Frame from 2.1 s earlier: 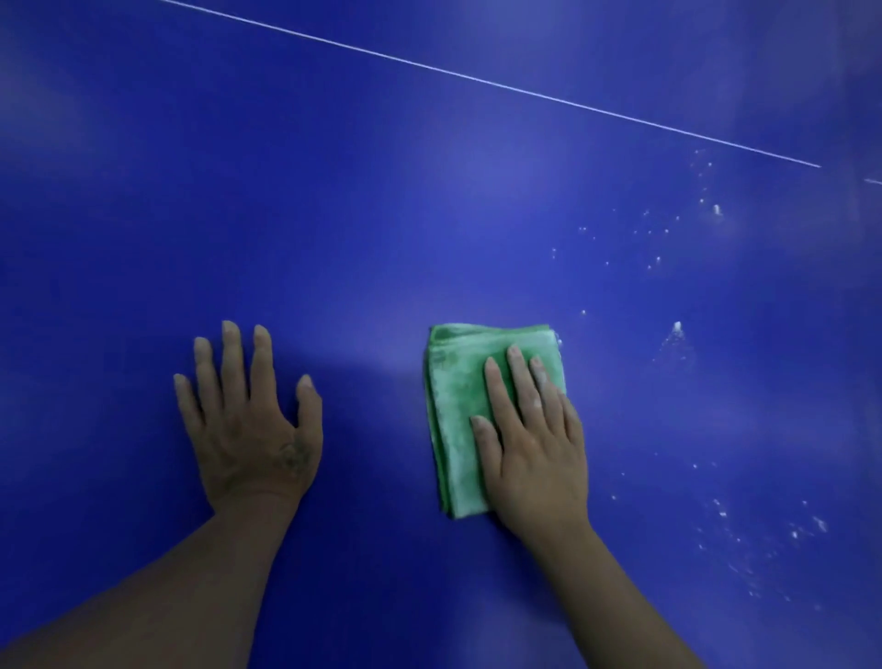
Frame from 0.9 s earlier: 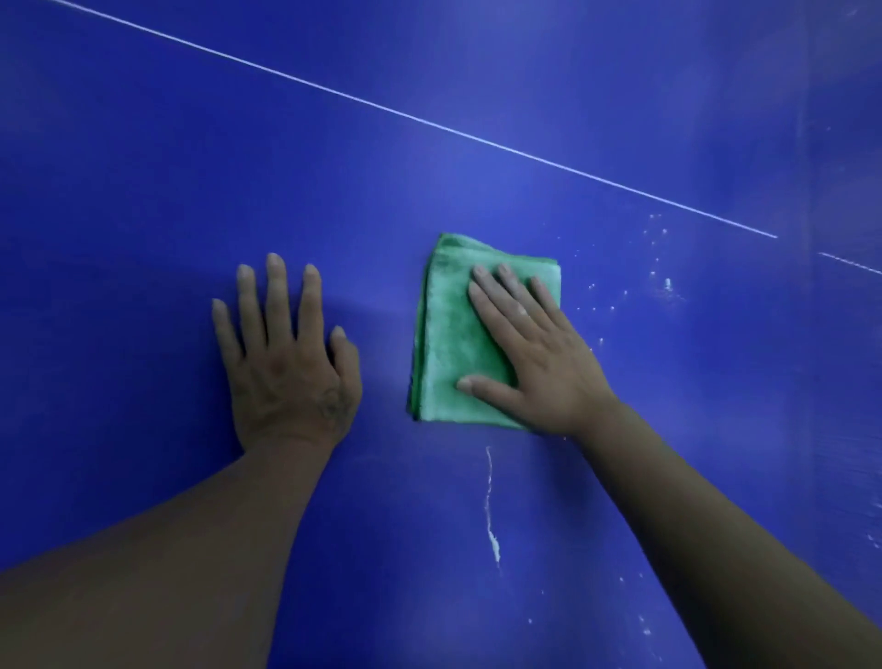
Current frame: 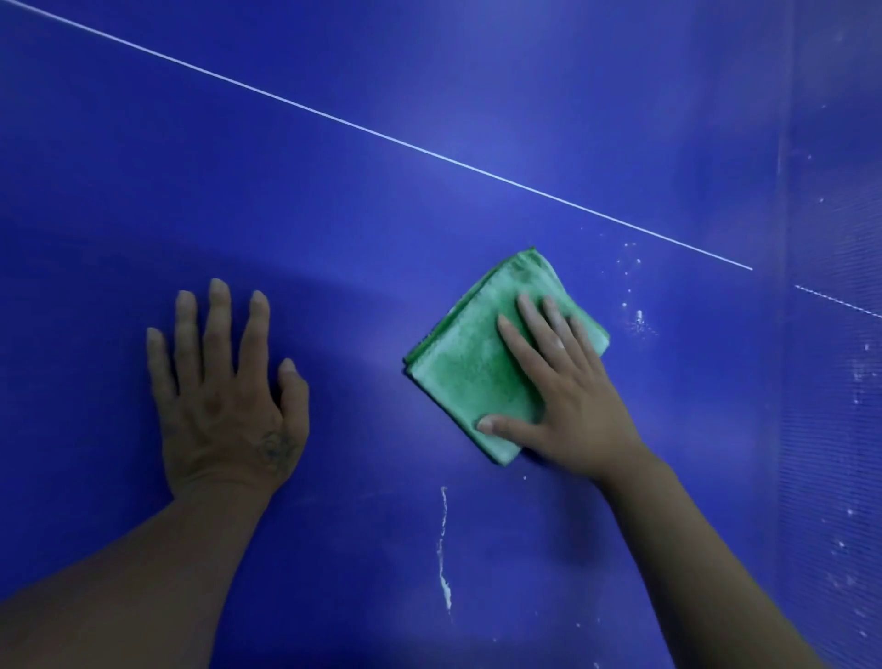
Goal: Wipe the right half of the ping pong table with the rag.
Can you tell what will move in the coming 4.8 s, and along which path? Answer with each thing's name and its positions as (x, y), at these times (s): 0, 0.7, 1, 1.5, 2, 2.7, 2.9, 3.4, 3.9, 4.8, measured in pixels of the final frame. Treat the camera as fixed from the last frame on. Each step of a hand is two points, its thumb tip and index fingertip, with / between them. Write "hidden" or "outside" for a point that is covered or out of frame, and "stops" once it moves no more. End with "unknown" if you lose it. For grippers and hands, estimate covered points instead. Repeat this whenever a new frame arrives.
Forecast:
green folded rag: (506, 356) (618, 288) (601, 402) (558, 302) (465, 410) (556, 531) (565, 490) (499, 436) (461, 487) (502, 667)
left hand: (283, 362)/(240, 294) (285, 359)/(241, 292) (281, 362)/(239, 294) (285, 363)/(243, 293) (284, 367)/(242, 300) (277, 484)/(226, 415) (277, 554)/(222, 485) (275, 546)/(228, 481) stops
right hand: (479, 416)/(506, 315) (570, 295)/(638, 254) (549, 398)/(632, 371) (504, 288)/(589, 271) (425, 442)/(468, 359) (505, 555)/(560, 501) (513, 508)/(565, 455) (446, 470)/(487, 404) (432, 542)/(444, 461) outside/(510, 630)

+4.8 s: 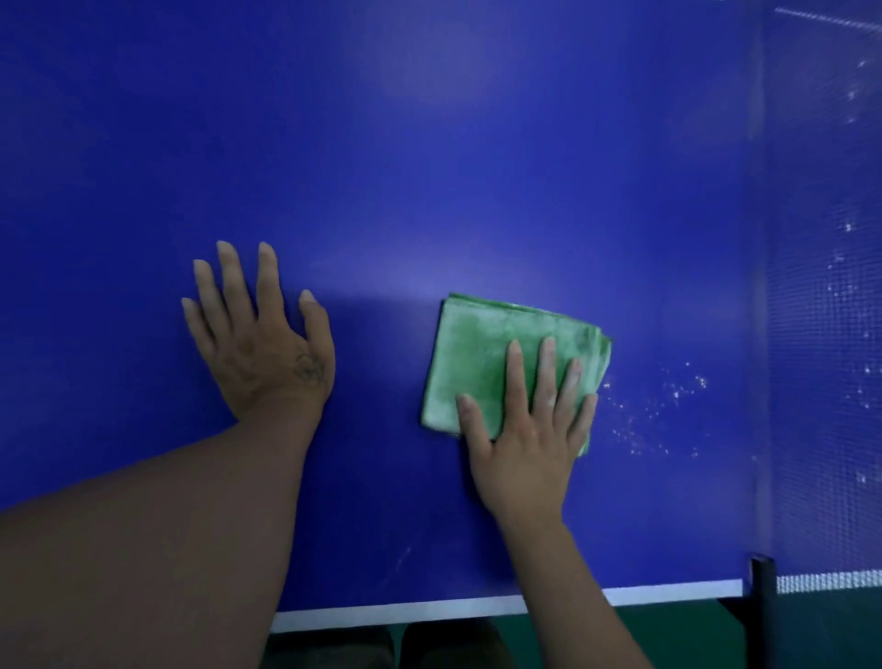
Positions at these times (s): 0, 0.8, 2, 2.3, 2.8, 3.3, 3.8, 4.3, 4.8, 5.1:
green folded rag: (515, 372) (448, 383) (384, 460) (468, 316) (455, 530) (495, 443) (474, 561) (397, 536) (492, 556) (502, 542)
left hand: (300, 293)/(249, 247) (293, 297)/(247, 250) (193, 407)/(150, 360) (198, 407)/(154, 360) (196, 408)/(152, 360) (199, 412)/(151, 361) (199, 413)/(151, 365) (199, 413)/(149, 363) (202, 410)/(148, 365) (205, 407)/(150, 363)
right hand: (470, 398)/(519, 349) (415, 421)/(445, 356) (354, 506)/(342, 452) (434, 351)/(455, 286) (412, 555)/(448, 500) (449, 446)/(499, 408) (447, 585)/(499, 515) (342, 562)/(384, 498) (445, 547)/(488, 506) (480, 523)/(513, 489)

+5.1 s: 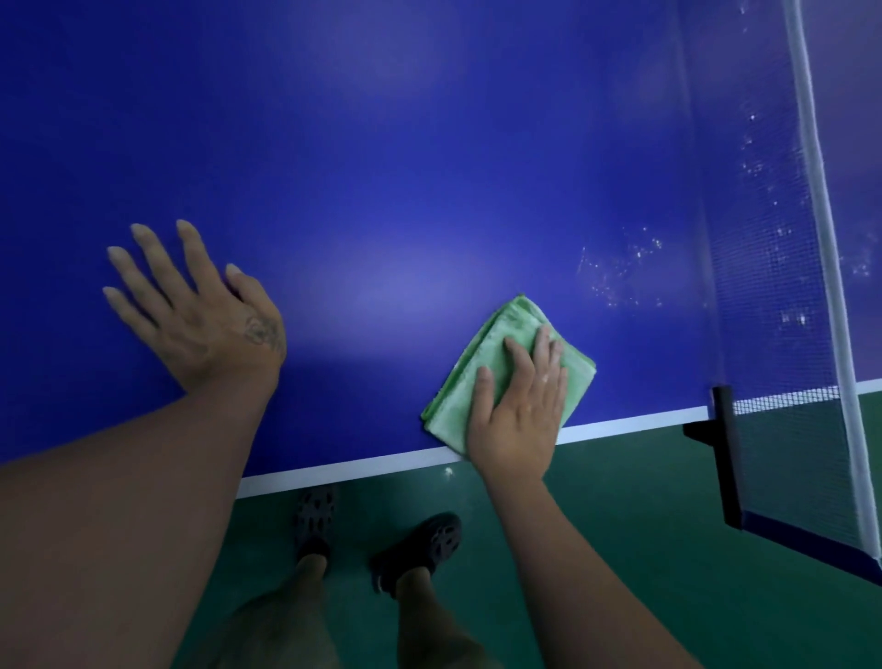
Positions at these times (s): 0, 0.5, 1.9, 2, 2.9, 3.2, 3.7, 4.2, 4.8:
green folded rag: (510, 382) (515, 286) outside (633, 25) (612, 107) (561, 202) (640, 155) (658, 306) (583, 309)
left hand: (224, 270)/(165, 228) (373, 222)/(327, 171) (409, 137)/(366, 93) (408, 138)/(364, 92) (410, 140)/(366, 95) (409, 142)/(368, 97) (416, 141)/(376, 94) (418, 269)/(380, 224) (415, 269)/(382, 222)
right hand: (489, 367)/(514, 339) (488, 278)/(513, 227) outside (626, 38)/(658, 7) (591, 121)/(619, 85) (545, 227)/(558, 181) (625, 174)/(642, 138) (633, 319)/(662, 294) (562, 334)/(588, 289)

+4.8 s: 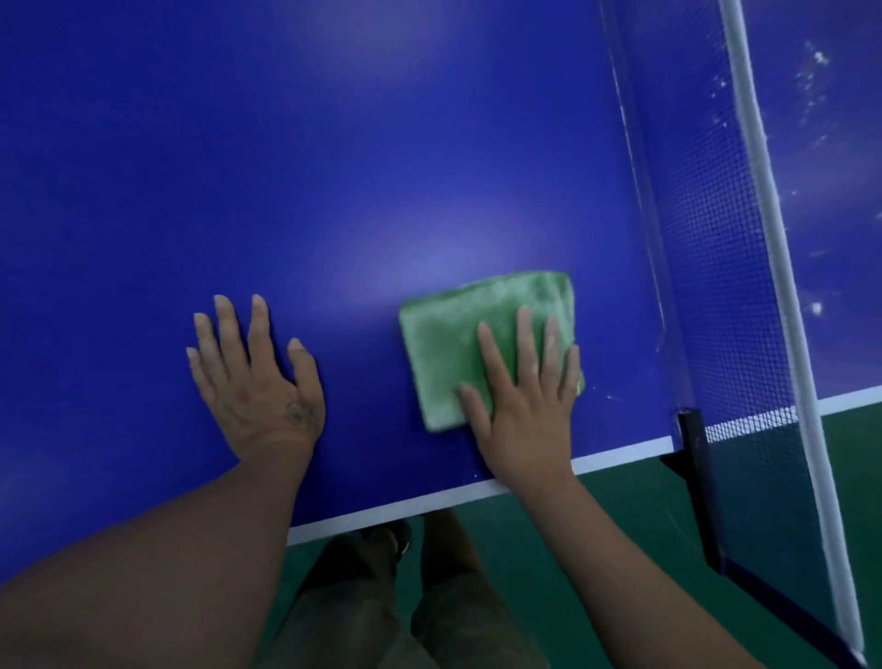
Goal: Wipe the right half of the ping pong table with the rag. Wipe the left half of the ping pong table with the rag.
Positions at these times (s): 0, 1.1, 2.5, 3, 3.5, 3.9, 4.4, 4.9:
green folded rag: (491, 349) (531, 441) (461, 449) (467, 460) (524, 626) outside outside outside
left hand: (285, 342)/(241, 300) (283, 347)/(236, 303) (282, 348)/(239, 305) (289, 368)/(254, 319) (384, 577)/(387, 532) outside outside outside
right hand: (468, 380)/(495, 326) (500, 457)/(549, 421) (434, 480)/(477, 430) (480, 495)/(551, 475) (534, 653)/(575, 629) outside outside outside

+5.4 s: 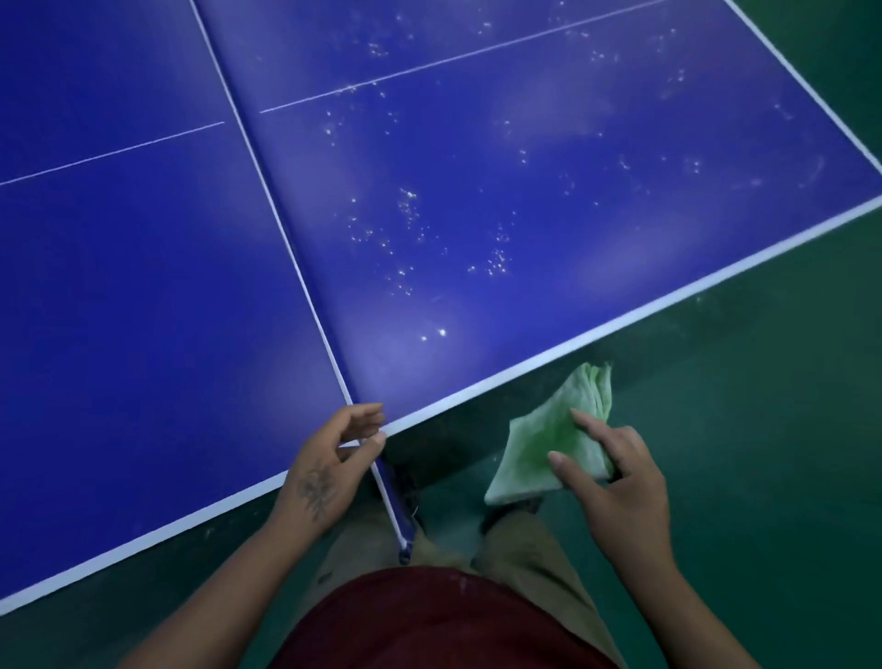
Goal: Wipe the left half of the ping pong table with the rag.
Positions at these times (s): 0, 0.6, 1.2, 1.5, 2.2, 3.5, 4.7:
green folded rag: (555, 440) (456, 332) (448, 350) (439, 350) (377, 300) (375, 258) (315, 173)
left hand: (378, 437)/(382, 414) (411, 454)/(396, 433) (413, 396)/(401, 385) (417, 400)/(404, 387) (371, 388)/(361, 381) (365, 348)/(342, 333) (334, 244)/(310, 228)
right hand: (553, 460)/(570, 417) (480, 350)/(474, 324) (454, 374)/(425, 352) (432, 378)/(400, 360) (366, 326)/(341, 304) (363, 281)/(339, 265) (291, 180)/(280, 159)

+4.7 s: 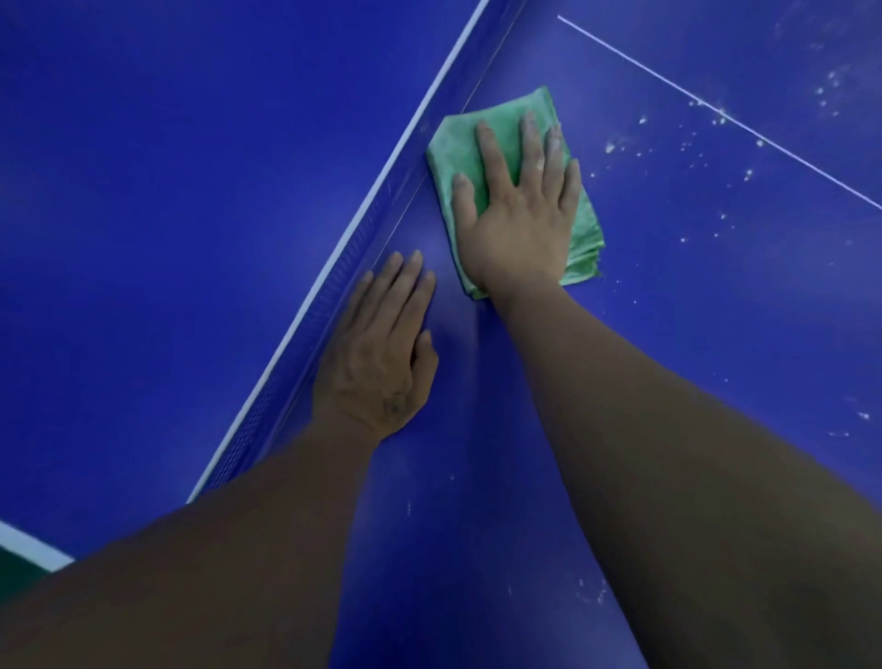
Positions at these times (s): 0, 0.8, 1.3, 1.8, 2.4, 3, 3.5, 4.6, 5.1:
green folded rag: (514, 194) (668, 141) (650, 154) (548, 236) (531, 214) (537, 184) (726, 229) (623, 254) (677, 312)
left hand: (418, 326)/(416, 267) (418, 328)/(418, 269) (419, 329)/(417, 271) (418, 327)/(418, 273) (417, 322)/(415, 276) (417, 324)/(412, 285) stops
right hand: (466, 174)/(492, 120) (635, 105)/(666, 64) (621, 97)/(668, 69) (486, 266)/(471, 204) (464, 233)/(455, 170) (463, 175)/(479, 108) (702, 209)/(729, 159) (599, 215)/(649, 181) (654, 279)/(704, 244)

